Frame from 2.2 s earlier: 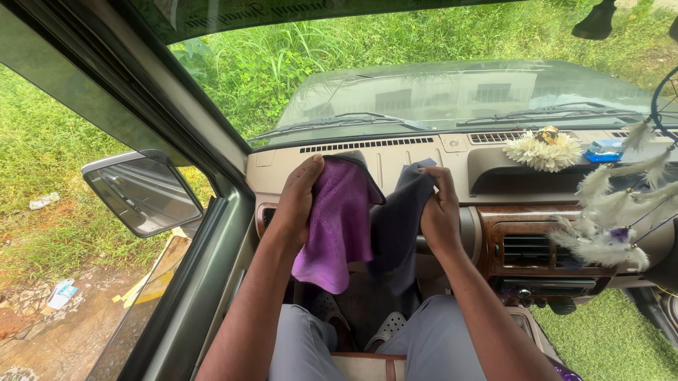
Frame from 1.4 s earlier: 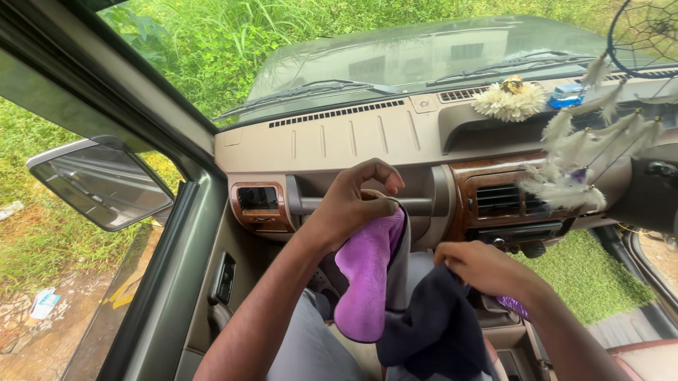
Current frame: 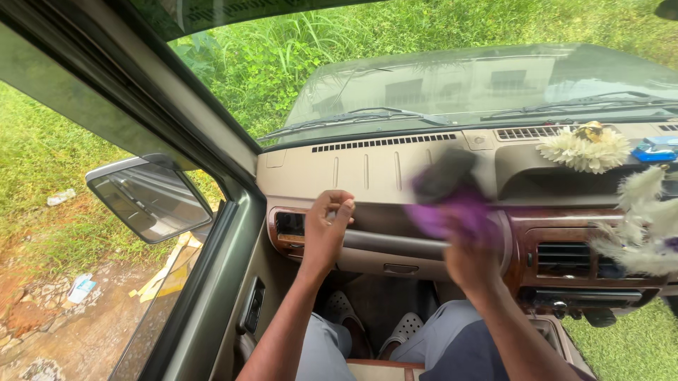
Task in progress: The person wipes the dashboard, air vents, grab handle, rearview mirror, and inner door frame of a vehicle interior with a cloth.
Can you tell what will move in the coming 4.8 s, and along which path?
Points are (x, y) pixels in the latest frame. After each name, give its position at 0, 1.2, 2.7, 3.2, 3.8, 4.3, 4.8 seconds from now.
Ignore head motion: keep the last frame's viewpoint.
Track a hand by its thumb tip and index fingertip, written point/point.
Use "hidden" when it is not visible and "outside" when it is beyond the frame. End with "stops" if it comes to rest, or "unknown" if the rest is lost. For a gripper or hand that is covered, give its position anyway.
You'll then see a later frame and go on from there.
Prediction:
purple and grey microfiber cloth: (453, 201) (341, 319) (448, 177) (358, 173) (298, 174) (307, 178) (316, 219)
left hand: (351, 200)/(354, 199) (328, 270)/(337, 253) (383, 197)/(380, 180) (329, 204)/(321, 195) (281, 202)/(276, 195) (256, 210)/(256, 206) (262, 214)/(263, 210)
right hand: (445, 200)/(440, 182) (384, 263)/(373, 247) (439, 177)/(434, 163) (327, 183)/(326, 178) (280, 159)/(280, 160) (303, 143)/(296, 144) (301, 217)/(280, 211)

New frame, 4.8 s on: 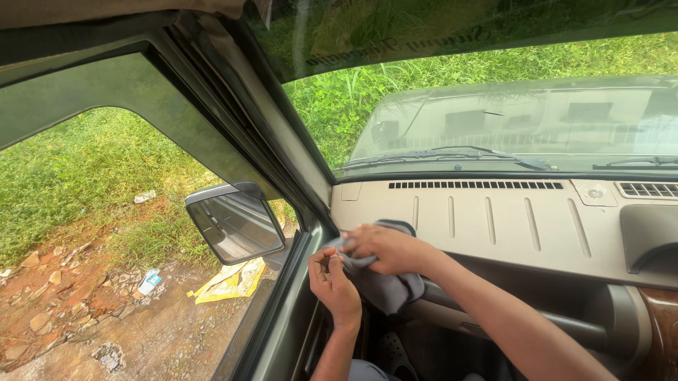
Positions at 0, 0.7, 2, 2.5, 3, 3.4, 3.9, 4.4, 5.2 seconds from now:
purple and grey microfiber cloth: (388, 267) (378, 261) (511, 263) (560, 282) (482, 341) (559, 334) (454, 307) (467, 297) (607, 346)
left hand: (333, 255)/(334, 251) (303, 277)/(303, 272) (453, 253)/(454, 246) (418, 274)/(421, 268) (417, 281)/(424, 271) (408, 290)/(418, 283) (405, 296)/(403, 287) (402, 299)/(402, 287) (597, 359)/(604, 304)
right hand: (371, 262)/(350, 252) (369, 280)/(352, 259) (544, 252)/(534, 219) (580, 307)/(589, 278) (500, 322)/(508, 308) (502, 317)/(524, 310) (415, 278)/(424, 275) (436, 327)/(427, 317) (598, 339)/(584, 320)

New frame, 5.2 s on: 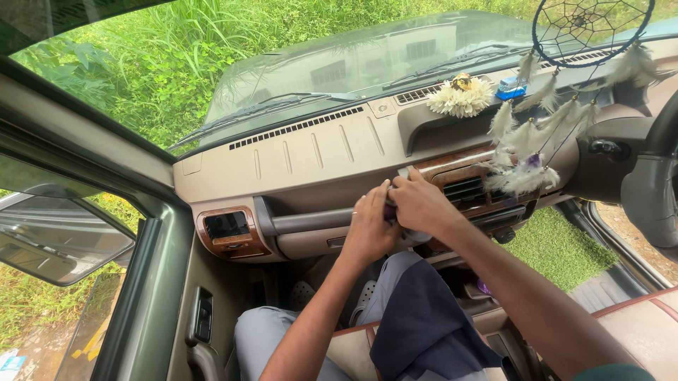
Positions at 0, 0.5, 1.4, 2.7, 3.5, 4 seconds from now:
purple and grey microfiber cloth: (403, 210) (404, 193) (355, 253) (365, 241) (345, 253) (301, 251)
left hand: (395, 220)/(387, 179) (395, 216)/(394, 192) (344, 255)/(349, 238) (348, 239)/(342, 233) (347, 261)/(371, 251) (300, 269)/(307, 257)
right hand: (402, 208)/(393, 199) (414, 219)/(401, 192) (366, 254)/(375, 238) (375, 249)/(387, 226) (357, 254)/(349, 246) (314, 257)/(308, 254)

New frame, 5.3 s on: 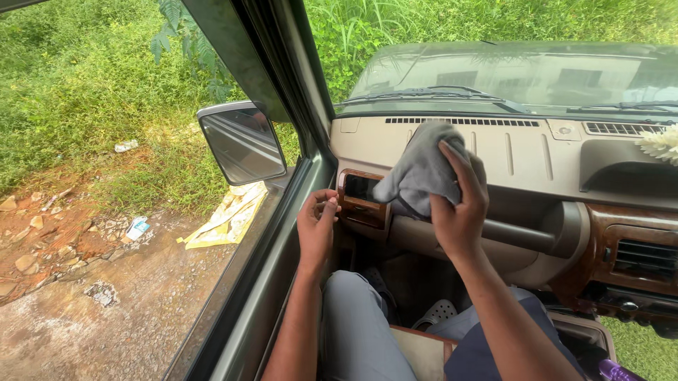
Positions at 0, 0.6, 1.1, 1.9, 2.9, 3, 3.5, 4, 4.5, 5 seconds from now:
purple and grey microfiber cloth: (424, 171) (357, 207) (392, 187) (338, 202) (358, 221) (361, 230) (361, 268) (374, 277) (404, 218) (382, 202)
left hand: (334, 198)/(337, 195) (310, 197)/(317, 191) (315, 199)/(321, 193) (320, 213)/(323, 196) (329, 221)/(326, 211) (339, 226)/(338, 219) (335, 203)/(349, 206) (369, 195)/(371, 193) (387, 236)/(385, 215) (346, 212)/(338, 206)
right hand: (436, 186)/(443, 151) (383, 214)/(357, 203) (396, 187)/(398, 165) (358, 232)/(337, 214) (364, 260)/(357, 253) (364, 264)/(354, 261) (403, 288)/(376, 259) (411, 309)/(383, 277) (410, 236)/(405, 234) (369, 208)/(368, 187)

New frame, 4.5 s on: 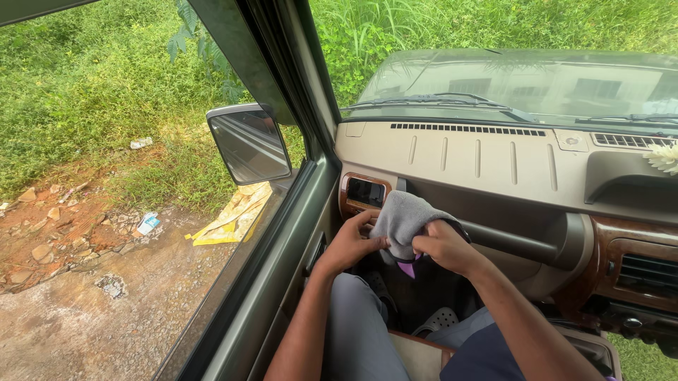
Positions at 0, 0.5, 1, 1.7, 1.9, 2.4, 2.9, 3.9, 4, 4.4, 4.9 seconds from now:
purple and grey microfiber cloth: (408, 224) (387, 208) (366, 210) (371, 211) (371, 214) (385, 251) (358, 206) (376, 232) (374, 236) (364, 232) (353, 227)
left hand: (389, 241)/(389, 220) (351, 215)/(343, 209) (342, 224)/(337, 213) (345, 228)/(350, 223) (353, 228)/(350, 216) (367, 224)/(365, 240) (348, 199)/(334, 190) (362, 239)/(353, 228) (360, 243)/(353, 228) (357, 244)/(349, 239) (346, 231)/(343, 227)
right hand: (413, 243)/(408, 240) (374, 212)/(374, 191) (346, 209)/(346, 198) (355, 219)/(358, 213) (354, 218)/(355, 215) (403, 235)/(406, 204) (367, 218)/(362, 200) (384, 249)/(379, 230) (390, 251)/(380, 228) (376, 257)/(379, 225) (350, 245)/(357, 216)

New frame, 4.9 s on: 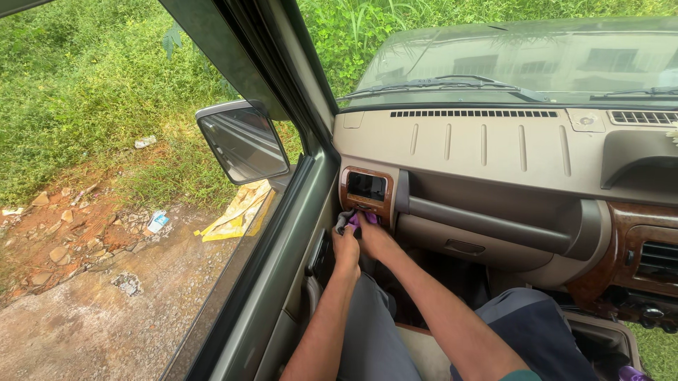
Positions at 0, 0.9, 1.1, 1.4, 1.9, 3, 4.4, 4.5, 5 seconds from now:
purple and grey microfiber cloth: (356, 221) (355, 220) (359, 225) (367, 242) (384, 260) (390, 238) (496, 241) (527, 241) (533, 257)
left hand: (348, 226)/(345, 221) (349, 222)/(349, 214) (353, 226)/(352, 219) (355, 232)/(359, 231) (357, 219)/(357, 225) (353, 202)/(340, 193) (477, 206)/(476, 184) (501, 210)/(493, 185) (481, 249)/(479, 235)
right hand: (354, 240)/(359, 210) (362, 225)/(371, 224) (377, 237)/(381, 226) (387, 249)/(384, 222) (397, 251)/(398, 245) (418, 229)/(404, 229) (546, 215)/(533, 211) (581, 210)/(571, 212) (592, 248)/(577, 243)

